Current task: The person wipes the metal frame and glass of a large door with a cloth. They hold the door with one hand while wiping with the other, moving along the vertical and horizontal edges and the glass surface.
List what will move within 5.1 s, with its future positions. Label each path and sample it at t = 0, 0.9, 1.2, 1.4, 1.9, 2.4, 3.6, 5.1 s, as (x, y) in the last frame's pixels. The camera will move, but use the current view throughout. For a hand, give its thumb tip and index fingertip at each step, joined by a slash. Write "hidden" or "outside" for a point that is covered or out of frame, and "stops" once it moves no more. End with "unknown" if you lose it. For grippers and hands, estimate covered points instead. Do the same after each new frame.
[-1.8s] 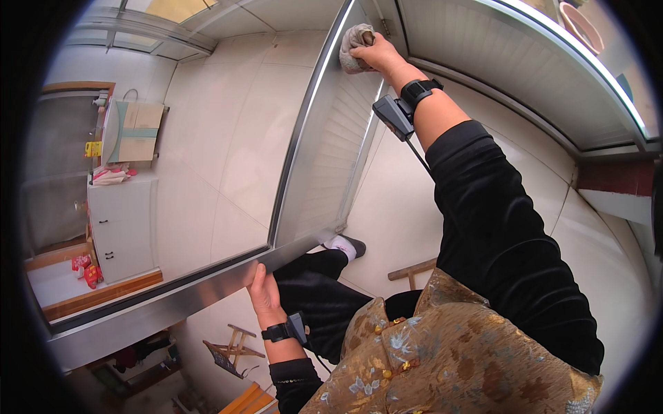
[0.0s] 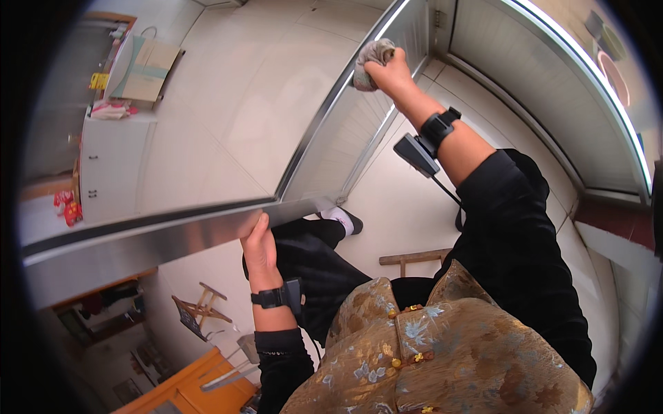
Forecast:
crumpled gray cloth: (372, 63) (335, 144) (369, 77) (380, 77) (320, 165) (369, 77) (389, 42) (345, 100)
left hand: (263, 215)/(252, 201) (272, 206)/(264, 196) (272, 207)/(265, 197) (272, 209)/(264, 198) (267, 211)/(255, 200) (266, 210)/(255, 199) (262, 210)/(251, 198) (261, 211)/(250, 197)
right hand: (365, 63)/(383, 52) (328, 144)/(325, 134) (362, 76)/(364, 68) (368, 76)/(374, 65) (310, 165)/(334, 148) (358, 77)/(373, 70) (371, 47)/(389, 38) (340, 105)/(345, 87)

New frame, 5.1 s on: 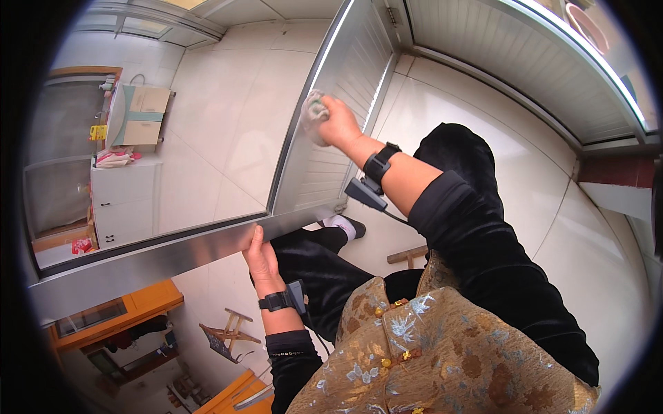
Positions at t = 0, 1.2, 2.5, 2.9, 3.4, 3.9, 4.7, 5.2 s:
crumpled gray cloth: (315, 114) (289, 175) (323, 78) (321, 99) (293, 139) (346, 67) (320, 116) (303, 173)
right hand: (311, 120)/(313, 103) (294, 176)/(286, 161) (317, 90)/(328, 69) (314, 106)/(322, 86) (294, 149)/(289, 126) (335, 73)/(347, 57) (315, 125)/(319, 107) (302, 179)/(302, 162)

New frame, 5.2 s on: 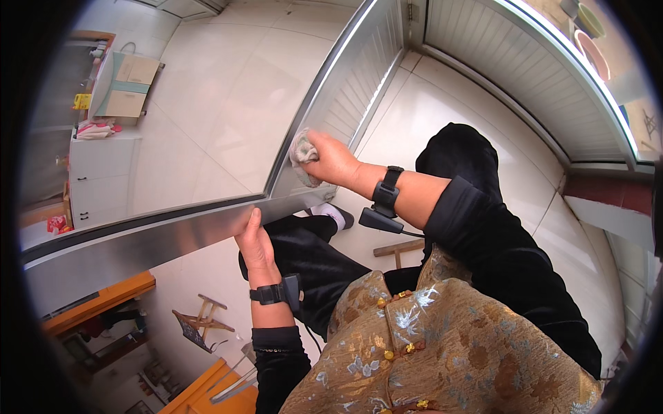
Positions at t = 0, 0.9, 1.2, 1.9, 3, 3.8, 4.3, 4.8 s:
crumpled gray cloth: (305, 156) (333, 68) (321, 87) (284, 187) (334, 41) (354, 59) (378, 11) (365, 34)
right hand: (303, 163)/(304, 144) (338, 49)/(342, 33) (315, 91)/(322, 68) (285, 191)/(283, 167) (338, 50)/(338, 31) (352, 67)/(359, 53) (370, 19)/(386, 2) (358, 43)/(368, 34)

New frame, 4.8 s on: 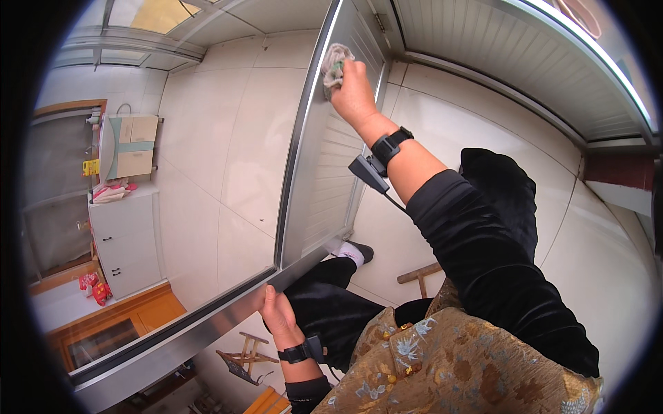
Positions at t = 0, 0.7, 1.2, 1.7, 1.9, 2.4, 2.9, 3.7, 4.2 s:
crumpled gray cloth: (335, 69) (320, 68) (325, 140) (332, 79) (314, 105) (307, 201) (334, 90) (334, 158) (313, 82)
right hand: (330, 82)/(338, 68) (318, 86)/(330, 65) (320, 155)/(329, 136) (322, 100)/(337, 78) (309, 127)/(321, 104) (306, 210)/(315, 186) (320, 110)/(339, 85) (330, 166)/(339, 146) (310, 101)/(313, 73)

